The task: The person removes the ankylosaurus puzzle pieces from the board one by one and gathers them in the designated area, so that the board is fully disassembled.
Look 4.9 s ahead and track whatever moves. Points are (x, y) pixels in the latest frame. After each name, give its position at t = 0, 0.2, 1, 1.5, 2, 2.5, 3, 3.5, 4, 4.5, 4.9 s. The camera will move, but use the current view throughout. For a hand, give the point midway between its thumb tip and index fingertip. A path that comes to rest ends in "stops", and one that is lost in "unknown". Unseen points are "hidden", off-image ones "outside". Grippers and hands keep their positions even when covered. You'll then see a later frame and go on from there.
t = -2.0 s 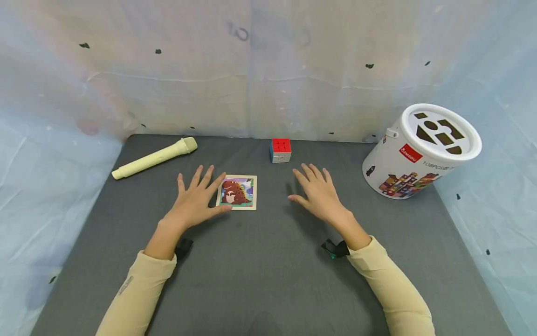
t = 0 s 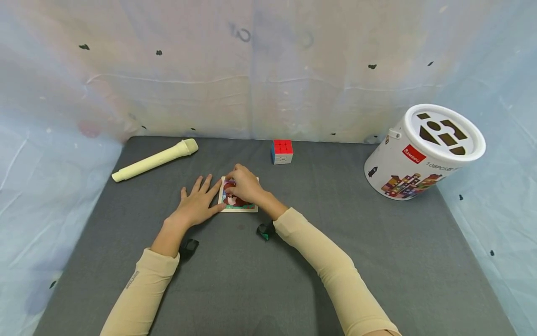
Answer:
pink and red corner puzzle piece: (229, 185) (229, 184) (228, 183) (230, 179) (254, 172) (265, 181) stops
right hand: (221, 186) (221, 186) (221, 182) (224, 175) (249, 169) (260, 177) (258, 181) stops

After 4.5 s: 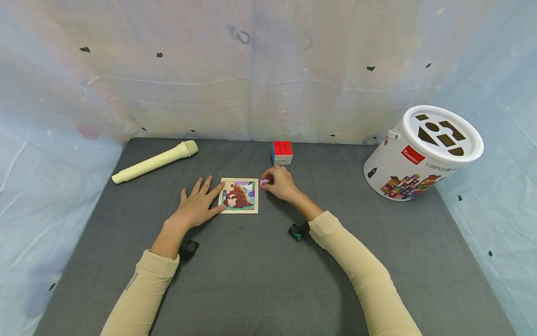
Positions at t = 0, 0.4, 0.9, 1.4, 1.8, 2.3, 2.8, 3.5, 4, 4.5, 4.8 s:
right hand: (258, 184) (258, 184) (252, 182) (235, 183) (228, 186) (227, 188) (226, 188) (226, 184) (229, 184) stops

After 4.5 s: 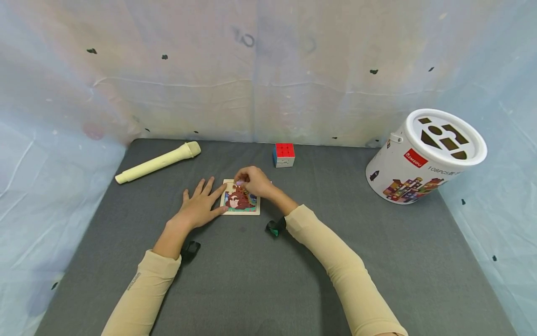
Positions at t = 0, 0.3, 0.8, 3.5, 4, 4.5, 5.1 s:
pink and brown edge puzzle piece: (240, 185) (240, 184) (248, 180) (282, 185) stops
right hand: (232, 183) (233, 182) (241, 178) (277, 185) stops

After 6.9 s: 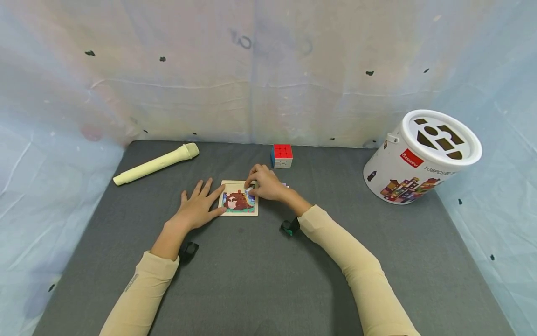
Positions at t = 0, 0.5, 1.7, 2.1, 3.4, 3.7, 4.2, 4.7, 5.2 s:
right hand: (243, 192) (243, 193) (242, 193) (242, 193) (241, 190) (241, 190) (241, 189) (242, 187) (251, 180)

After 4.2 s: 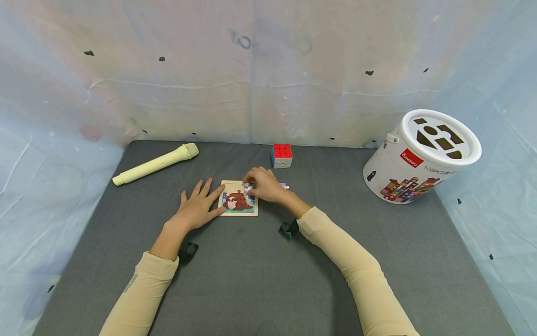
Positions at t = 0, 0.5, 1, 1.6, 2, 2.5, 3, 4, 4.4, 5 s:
lavender and green corner puzzle piece: (248, 187) (248, 185) (256, 180) (293, 181) (298, 186) stops
right hand: (240, 189) (241, 187) (251, 180) (289, 178) (293, 182) (292, 185) stops

